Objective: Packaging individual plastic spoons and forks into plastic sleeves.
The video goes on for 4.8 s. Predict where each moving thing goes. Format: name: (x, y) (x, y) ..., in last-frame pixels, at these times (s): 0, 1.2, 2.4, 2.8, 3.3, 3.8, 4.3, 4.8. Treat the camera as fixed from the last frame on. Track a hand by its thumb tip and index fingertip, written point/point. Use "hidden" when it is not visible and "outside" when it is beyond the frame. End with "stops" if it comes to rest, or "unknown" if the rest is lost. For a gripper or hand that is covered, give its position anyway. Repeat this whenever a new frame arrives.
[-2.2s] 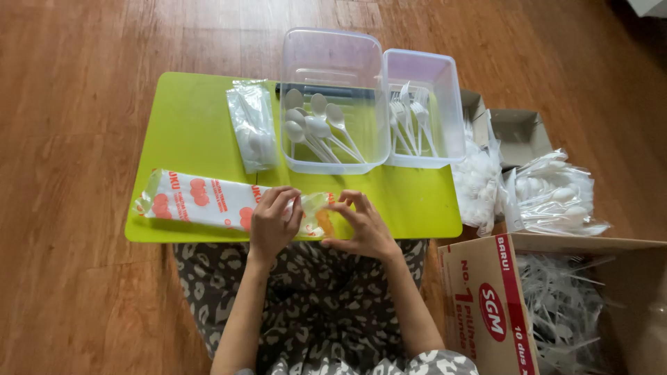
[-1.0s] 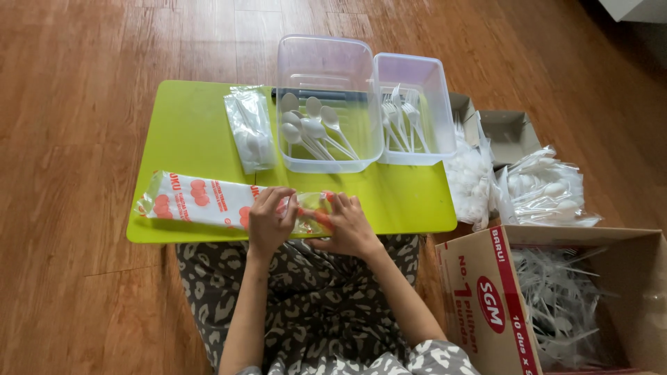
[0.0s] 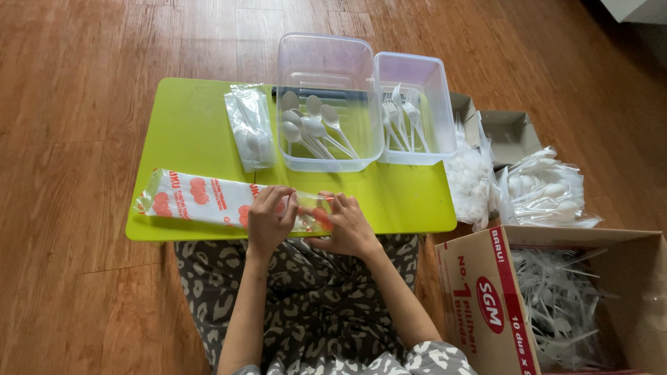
clear plastic sleeve: hidden (385, 206) (396, 207) (398, 207) (396, 208) (396, 220) (397, 222) (400, 227)
white plastic fork: hidden hidden hidden (401, 126) (443, 175) (450, 190) (449, 193) (437, 193)
left hand: (293, 194)/(295, 193) (366, 203)/(371, 187) (397, 200)/(400, 187) (400, 192)/(402, 190) (407, 199)/(402, 187) (411, 216)/(414, 193) (407, 222)/(411, 220) (410, 233)/(416, 224)
right hand: (309, 244)/(303, 211) (409, 199)/(406, 194) (390, 135)/(396, 125) (411, 121)/(412, 103) (466, 179)/(473, 175) (469, 192)/(471, 191) (467, 191)/(477, 182) (450, 191)/(459, 179)

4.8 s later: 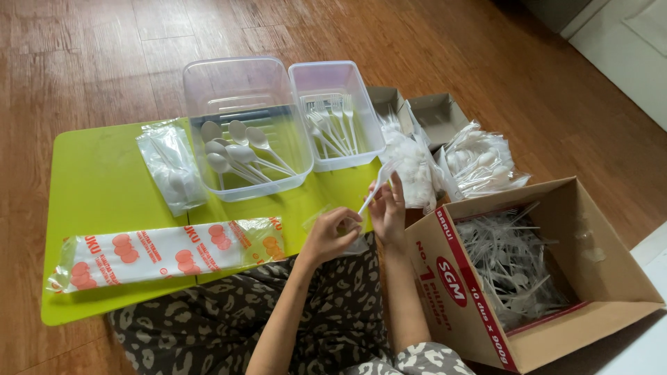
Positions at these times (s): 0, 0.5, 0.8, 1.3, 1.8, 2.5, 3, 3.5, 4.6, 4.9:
clear plastic sleeve: (347, 230) (346, 232) (343, 231) (344, 228) (336, 209) (350, 235) (341, 237) (339, 248) (335, 256) (335, 256)
white plastic fork: (376, 189) (362, 201) (346, 218) (342, 217) (328, 203) (333, 218) (339, 222) (335, 239) (339, 239) (341, 242)
white plastic spoon: hidden hidden hidden hidden hidden hidden hidden (246, 162) (379, 192) (376, 195)
left hand: (358, 234)/(361, 224) (350, 222)/(348, 196) (346, 217)/(338, 189) (347, 207)/(336, 183) (319, 185)/(311, 174) (328, 202)/(322, 191) (344, 206)/(338, 194) (339, 203)/(334, 192) (354, 221)/(350, 215) (351, 228)/(346, 218)
right hand: (387, 184)/(393, 170) (371, 192)/(372, 175) (364, 194)/(363, 194) (355, 197)/(356, 197) (361, 240)/(338, 201) (413, 210)/(381, 225) (293, 143)/(297, 136) (241, 163)/(247, 150) (394, 181)/(395, 176) (396, 182)/(394, 178)

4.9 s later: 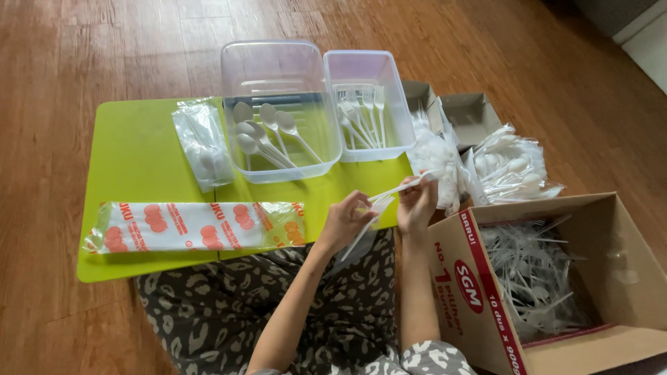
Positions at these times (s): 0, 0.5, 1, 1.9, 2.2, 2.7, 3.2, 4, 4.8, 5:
clear plastic sleeve: (355, 244) (353, 256) (361, 243) (362, 244) (362, 237) (368, 226) (367, 231) hidden (183, 153) (183, 153)
white plastic fork: (363, 231) (359, 241) (362, 241) (355, 240) (356, 234) (362, 226) (363, 232) hidden (178, 153) (178, 153)
white plastic spoon: (402, 187) (407, 189) (375, 199) (366, 236) (367, 230) (371, 223) (371, 228) hidden (183, 154) (183, 154)
left hand: (374, 218)/(370, 207) (378, 218)/(372, 201) (378, 218)/(368, 177) (363, 205)/(350, 174) (366, 201)/(356, 178) (372, 202)/(359, 182) (376, 211)/(369, 207) unknown
right hand: (425, 176)/(423, 172) (422, 176)/(422, 169) (384, 181)/(383, 169) (362, 207)/(358, 193) (364, 201)/(368, 174) (384, 190)/(388, 175) (385, 203)/(386, 178) (403, 187)/(399, 179) (323, 229)/(321, 222) (300, 232)/(295, 224)

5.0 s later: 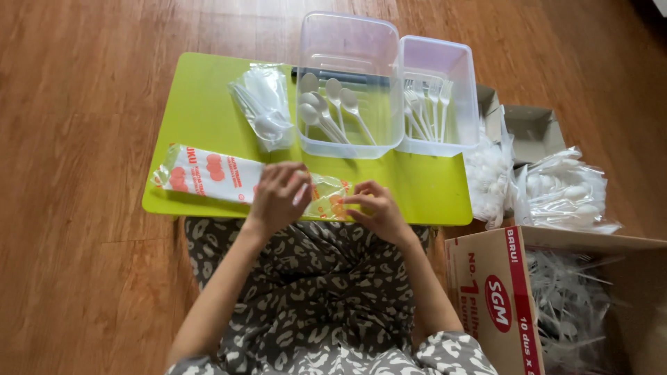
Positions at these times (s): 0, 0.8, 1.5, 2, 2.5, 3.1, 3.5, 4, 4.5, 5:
clear plastic sleeve: hidden hidden hidden hidden (349, 205) (397, 217) (405, 215) (414, 216) (412, 204) (404, 198)
left hand: (310, 184)/(308, 182) (309, 184)/(310, 182) (307, 183)/(308, 181) (308, 184)/(309, 183) (336, 223)/(333, 190) (359, 193)/(362, 173) (420, 188)/(421, 172) (417, 186)/(419, 184) (394, 162)/(392, 162) (411, 174)/(409, 170)
right hand: (346, 210)/(344, 202) (330, 226)/(318, 200) (319, 219)/(323, 200) (341, 218)/(341, 212) (361, 209)/(358, 208) (431, 180)/(426, 171) (425, 180)/(435, 164) (455, 175)/(445, 162) (435, 195)/(434, 160) (444, 109)/(459, 92)

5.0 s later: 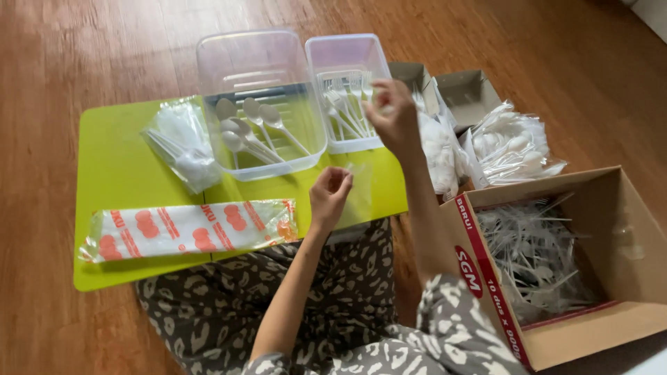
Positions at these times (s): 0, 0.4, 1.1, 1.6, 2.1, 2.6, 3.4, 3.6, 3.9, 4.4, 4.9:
clear plastic sleeve: (352, 200) (359, 197) (360, 196) (361, 198) (358, 198) (358, 203) (359, 205) (360, 206) stops
white plastic fork: hidden hidden (352, 68) (356, 111) (577, 272) (521, 372) (403, 164) (390, 162) (394, 160) (385, 155) (383, 177)
left hand: (352, 175)/(349, 172) (355, 174)/(351, 172) (349, 178)/(336, 157) (347, 179)/(339, 158) (345, 179)/(335, 157) (346, 181)/(347, 167) (353, 185)/(353, 178) (366, 191)/(363, 185) (366, 194)/(364, 184) (367, 192)/(355, 162) (367, 189)/(353, 160)
right hand: (364, 106)/(373, 86) (344, 129)/(350, 104) (368, 91)/(370, 86) (360, 121)/(361, 118) (420, 232)/(409, 220) outside (388, 163)/(398, 166) (389, 164)/(393, 161) (394, 161)/(395, 157) (379, 168)/(375, 167) (384, 176)/(388, 173)

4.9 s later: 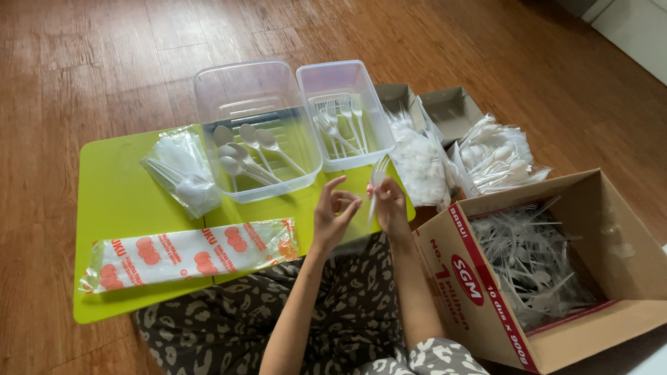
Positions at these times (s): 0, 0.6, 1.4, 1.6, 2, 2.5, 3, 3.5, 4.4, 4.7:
clear plastic sleeve: (356, 224) (353, 228) (347, 235) (348, 234) (345, 236) (341, 239) (341, 239) (341, 238) (348, 245) (346, 253)
white plastic fork: (375, 191) (358, 214) (355, 215) (356, 214) (353, 200) (352, 194) (352, 193) (352, 191) (356, 229) (355, 237)
white plastic spoon: hidden hidden hidden hidden hidden hidden hidden (257, 158) (397, 167) (388, 171)
left hand: (361, 202)/(345, 176) (353, 198)/(341, 178) (348, 196)/(335, 177) (347, 195)/(336, 176) (340, 197)/(343, 184) (333, 196)/(336, 182) (338, 195)/(341, 181) (340, 195)/(342, 182) (354, 204)/(357, 198) (356, 207)/(359, 202)
right hand: (376, 190)/(380, 187) (370, 187)/(372, 174) (405, 244)/(434, 201) (323, 192)/(342, 169) (247, 173)/(258, 162) (266, 178)/(266, 165) (266, 174)/(270, 164) (262, 170)/(266, 162) (388, 178)/(390, 175) (377, 181)/(381, 181)

